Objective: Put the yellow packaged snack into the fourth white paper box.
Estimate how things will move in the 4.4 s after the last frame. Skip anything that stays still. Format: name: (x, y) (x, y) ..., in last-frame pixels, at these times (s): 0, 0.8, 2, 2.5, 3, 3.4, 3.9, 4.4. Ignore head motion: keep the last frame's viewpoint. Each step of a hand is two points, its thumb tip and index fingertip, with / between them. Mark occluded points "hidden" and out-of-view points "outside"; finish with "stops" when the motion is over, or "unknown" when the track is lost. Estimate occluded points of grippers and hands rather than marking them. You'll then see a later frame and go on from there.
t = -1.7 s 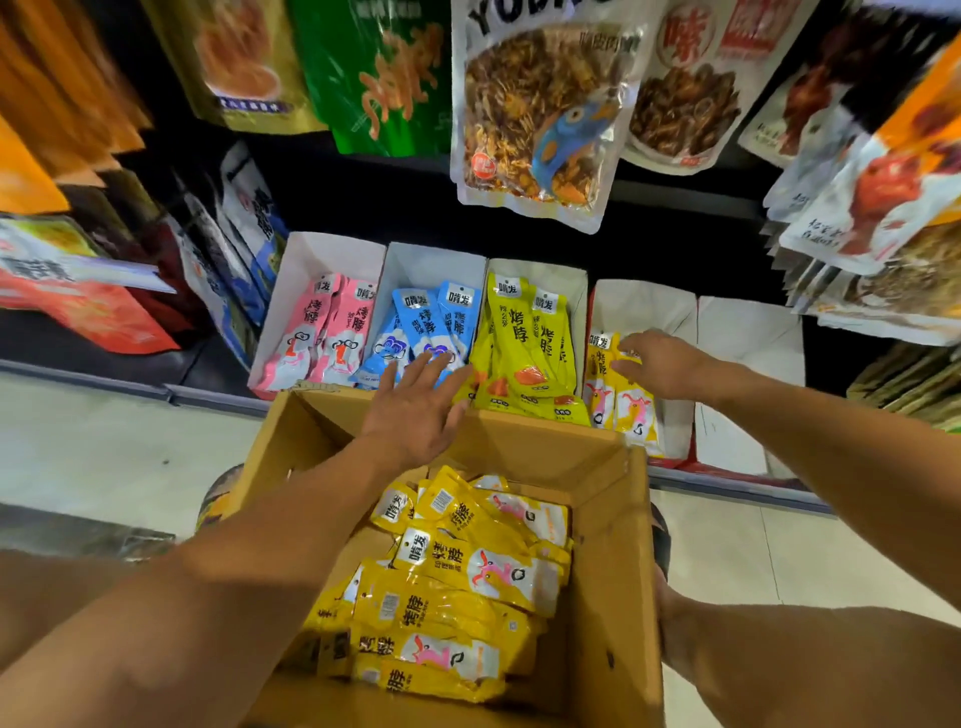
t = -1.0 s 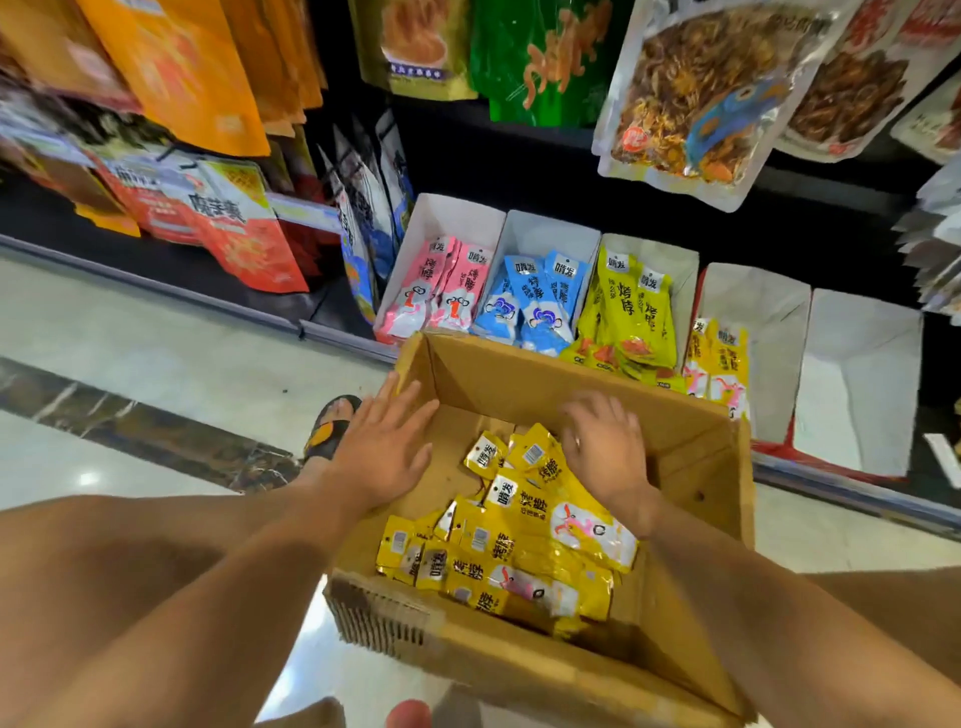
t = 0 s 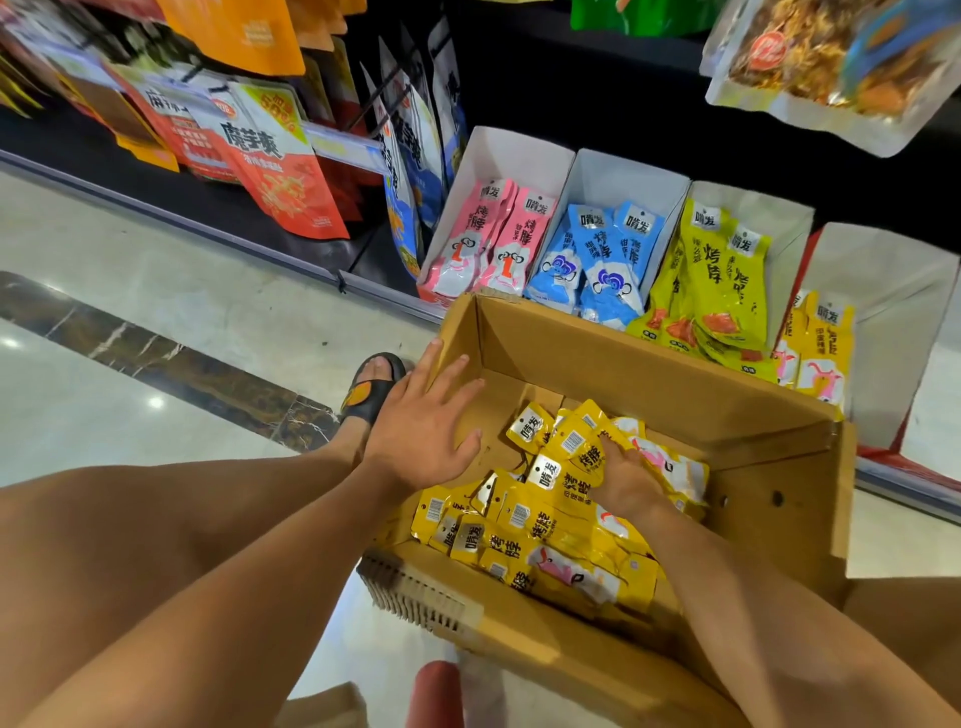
yellow snack packet: (587, 455) (582, 418) (478, 436) (478, 437) (492, 387) (547, 323) (691, 357) (734, 330)
yellow snack packet: hidden hidden (604, 468) (603, 466) (593, 448) (736, 373) (865, 390) (877, 356)
left hand: (480, 428)/(477, 377) (511, 418)/(505, 371) (490, 434)/(498, 435) (490, 438)/(497, 442) (508, 394)/(515, 396) (597, 308)/(595, 303) (790, 253)/(825, 339) (841, 307)/(801, 300)
right hand: (593, 495)/(605, 444) (593, 387)/(604, 393) (600, 516)/(595, 501) (602, 505)/(592, 498) (607, 439)/(623, 452) (798, 324)/(817, 341) (868, 358)/(855, 333) (928, 312)/(883, 293)

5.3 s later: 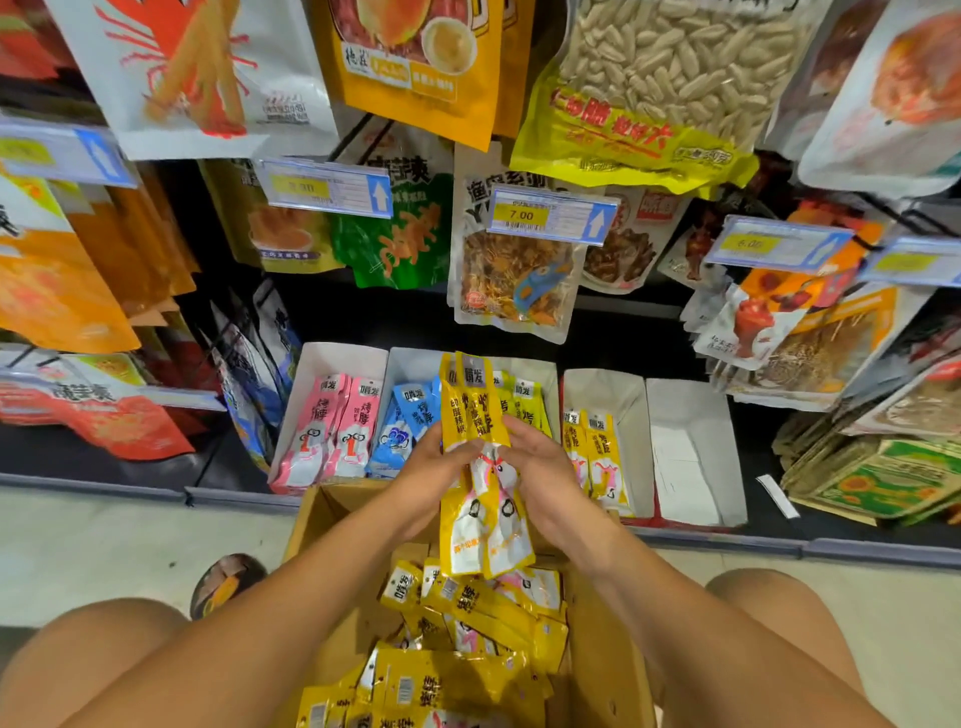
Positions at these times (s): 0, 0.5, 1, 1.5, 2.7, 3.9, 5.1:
yellow snack packet: (463, 468) (466, 471) (474, 457) (473, 459) (492, 457) (624, 447) (599, 440)
yellow snack packet: (497, 468) (509, 457) (602, 423) (590, 437) hidden (574, 449) (574, 449)
left hand: (484, 442)/(478, 427) (483, 442)/(487, 425) (489, 442)/(488, 431) (482, 449)/(489, 440) (481, 437)/(492, 442) (493, 525)/(479, 474) (477, 530)/(472, 478)
right hand: (497, 450)/(501, 420) (527, 458)/(539, 469) (618, 434)/(616, 434) (606, 455)/(604, 455) (526, 440)/(537, 410) (598, 457)/(627, 443) (582, 452)/(597, 441)

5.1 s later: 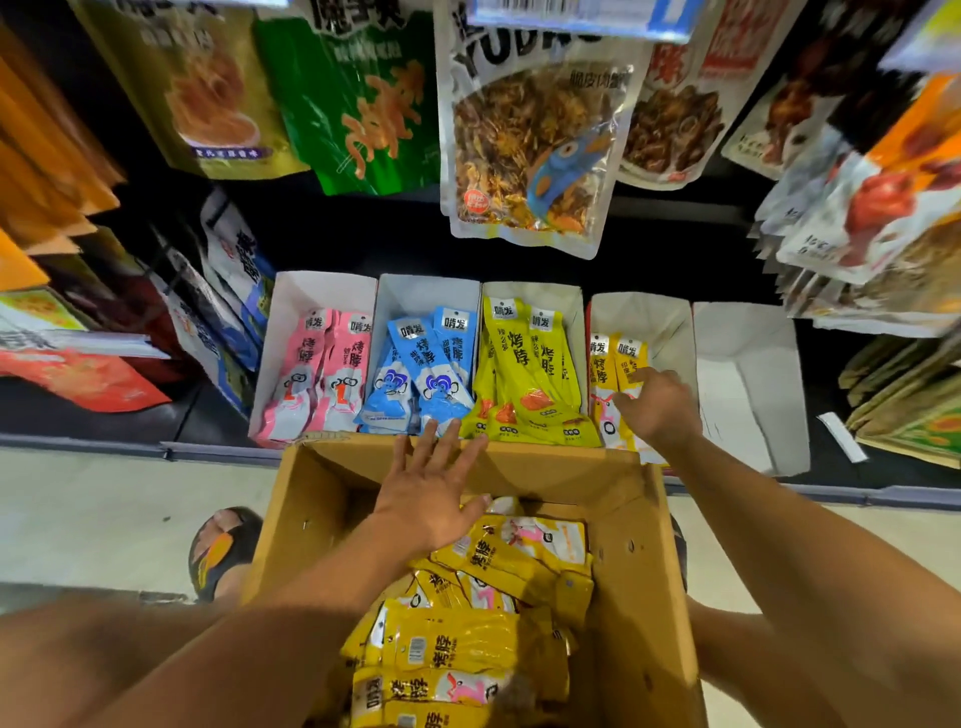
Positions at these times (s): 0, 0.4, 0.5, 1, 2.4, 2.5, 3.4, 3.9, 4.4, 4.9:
yellow snack packet: (468, 642) (468, 642) (468, 642) (464, 646) (392, 539) (377, 538) (296, 537) stops
yellow snack packet: hidden hidden hidden hidden hidden hidden (446, 673) (465, 651) (466, 650) (443, 685)
left hand: (486, 492)/(480, 429) (400, 536)/(398, 471) (362, 569)/(365, 503) (316, 634)/(313, 568) (334, 549)/(311, 508) (342, 551)/(343, 528) (279, 554)/(285, 538) stops
right hand: (614, 394)/(633, 380) (544, 461)/(544, 428) (516, 496)/(517, 464) (465, 659)/(455, 637) (409, 546)/(396, 549) (395, 548)/(382, 548) (439, 670)/(435, 680) (451, 709)/(444, 706) (456, 696)/(449, 703) (461, 663)/(454, 679)

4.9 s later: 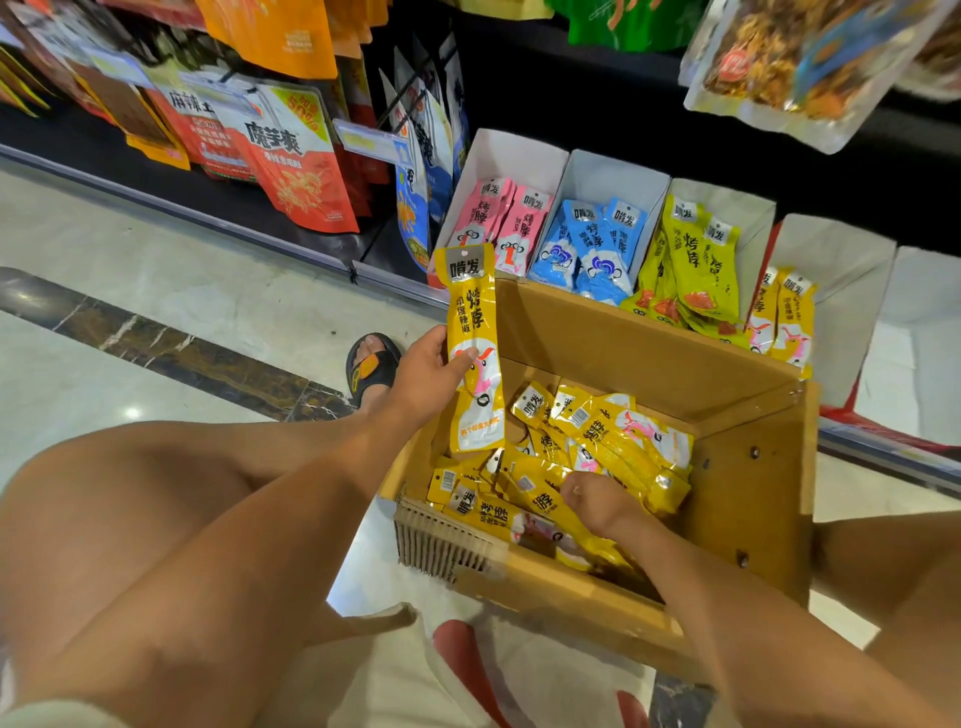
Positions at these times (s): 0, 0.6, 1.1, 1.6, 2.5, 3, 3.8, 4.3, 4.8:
yellow snack packet: (475, 350) (561, 318) (916, 151) (912, 78) (916, 53) outside outside (919, 175) (851, 194)
yellow snack packet: (556, 507) (641, 330) (691, 286) (678, 274) (744, 254) (715, 266) (825, 269) (825, 284) (772, 311)
left hand: (475, 348)/(475, 337) (514, 314)/(522, 298) (629, 218)/(627, 205) (654, 237)/(644, 218) (653, 207)/(650, 199) (692, 256)/(683, 238) (687, 264)/(702, 253) (676, 275)/(687, 268) (666, 284)/(682, 274)
right hand: (574, 496)/(565, 505) (667, 302)/(668, 309) (743, 233)/(734, 239) (717, 230)/(727, 222) (755, 233)/(756, 236) (733, 240)/(721, 243) (850, 275)/(847, 277) (844, 283)/(846, 281) (773, 323)/(775, 323)

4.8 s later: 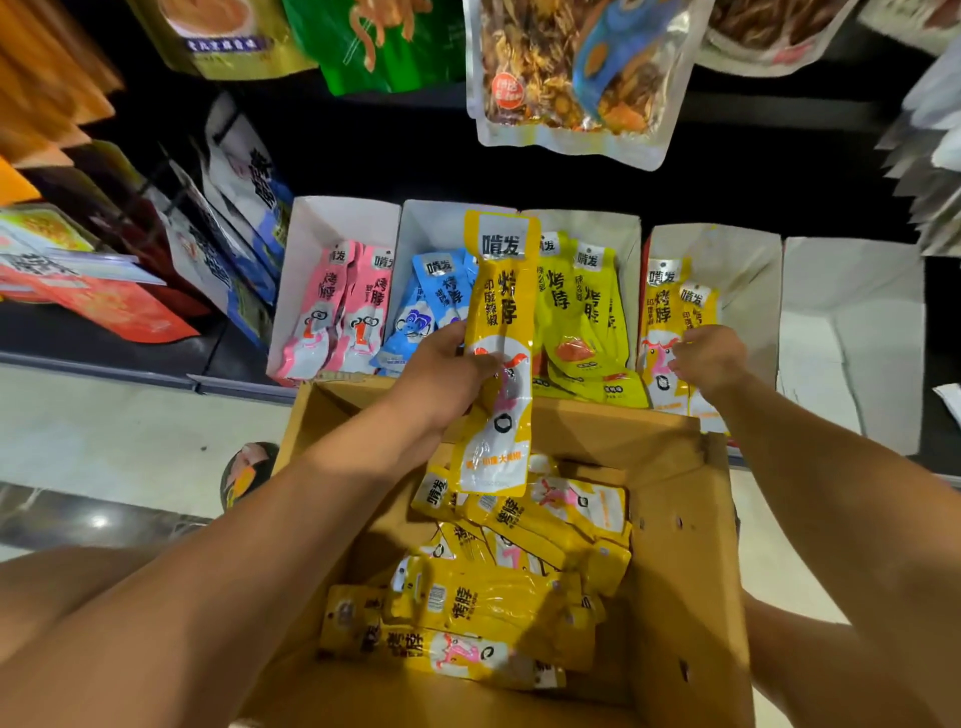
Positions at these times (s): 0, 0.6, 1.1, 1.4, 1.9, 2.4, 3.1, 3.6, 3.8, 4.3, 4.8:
yellow snack packet: (499, 354) (503, 350) (517, 362) (530, 373) (707, 329) (703, 350) (697, 352) (691, 346) stops
left hand: (498, 363)/(513, 348) (500, 349)/(507, 334) (519, 358)/(518, 340) (533, 368)/(527, 348) (515, 430)/(514, 374) (517, 453)/(513, 386) (515, 455)/(513, 389) (467, 460)/(469, 398) (410, 492)/(414, 424) (310, 570)/(311, 507) (316, 564)/(310, 508)
right hand: (670, 350)/(673, 349) (659, 351)/(676, 321) (539, 357)/(557, 307) (494, 420)/(542, 337) (672, 346)/(715, 313) (672, 364)/(704, 341) (663, 363)/(703, 339) (615, 378)/(640, 331) (554, 429)/(567, 372) (470, 600)/(469, 541) (496, 615)/(487, 590)

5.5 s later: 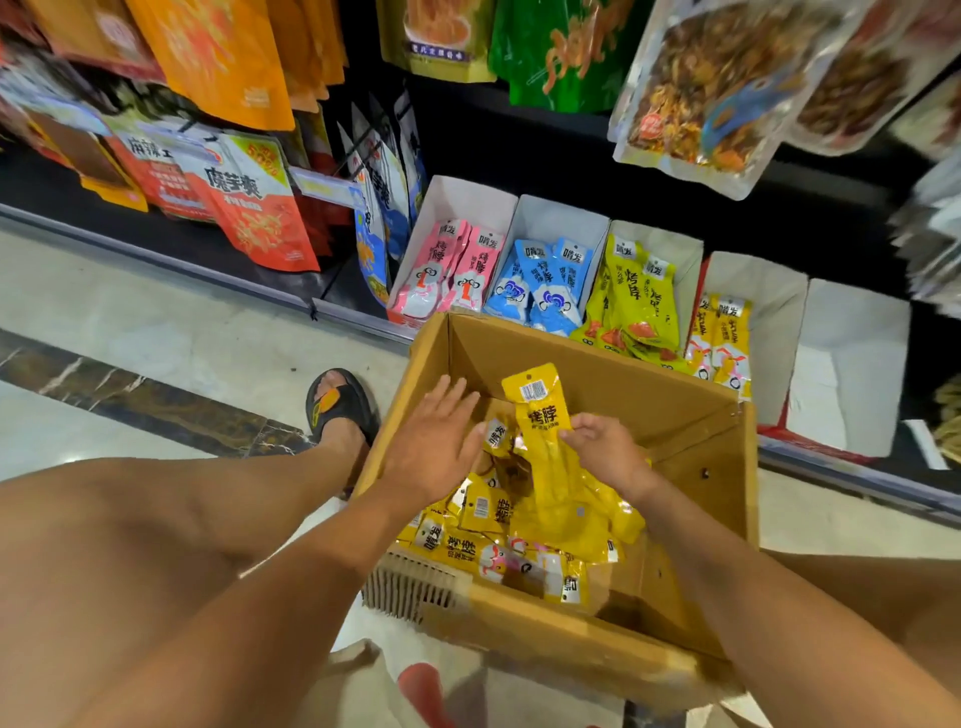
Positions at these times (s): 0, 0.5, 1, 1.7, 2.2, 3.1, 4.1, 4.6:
yellow snack packet: (550, 450) (494, 430) (459, 428) (465, 426) (499, 344) (550, 292) (542, 280) (537, 277)
yellow snack packet: hidden (560, 527) (520, 514) (561, 492) (637, 372) (682, 321) (713, 317) (689, 301)
left hand: (490, 422)/(479, 394) (496, 447)/(500, 440) (461, 441)/(465, 439) (468, 437)/(473, 432) (511, 349)/(514, 347) (567, 298)/(587, 282) (549, 204)/(580, 277) (543, 206)/(572, 270)
right hand: (560, 431)/(563, 438) (530, 420)/(525, 419) (541, 531)/(541, 490) (572, 486)/(571, 498) (646, 356)/(649, 378) (669, 290)/(654, 291) (718, 262)/(658, 278) (667, 288)/(651, 299)

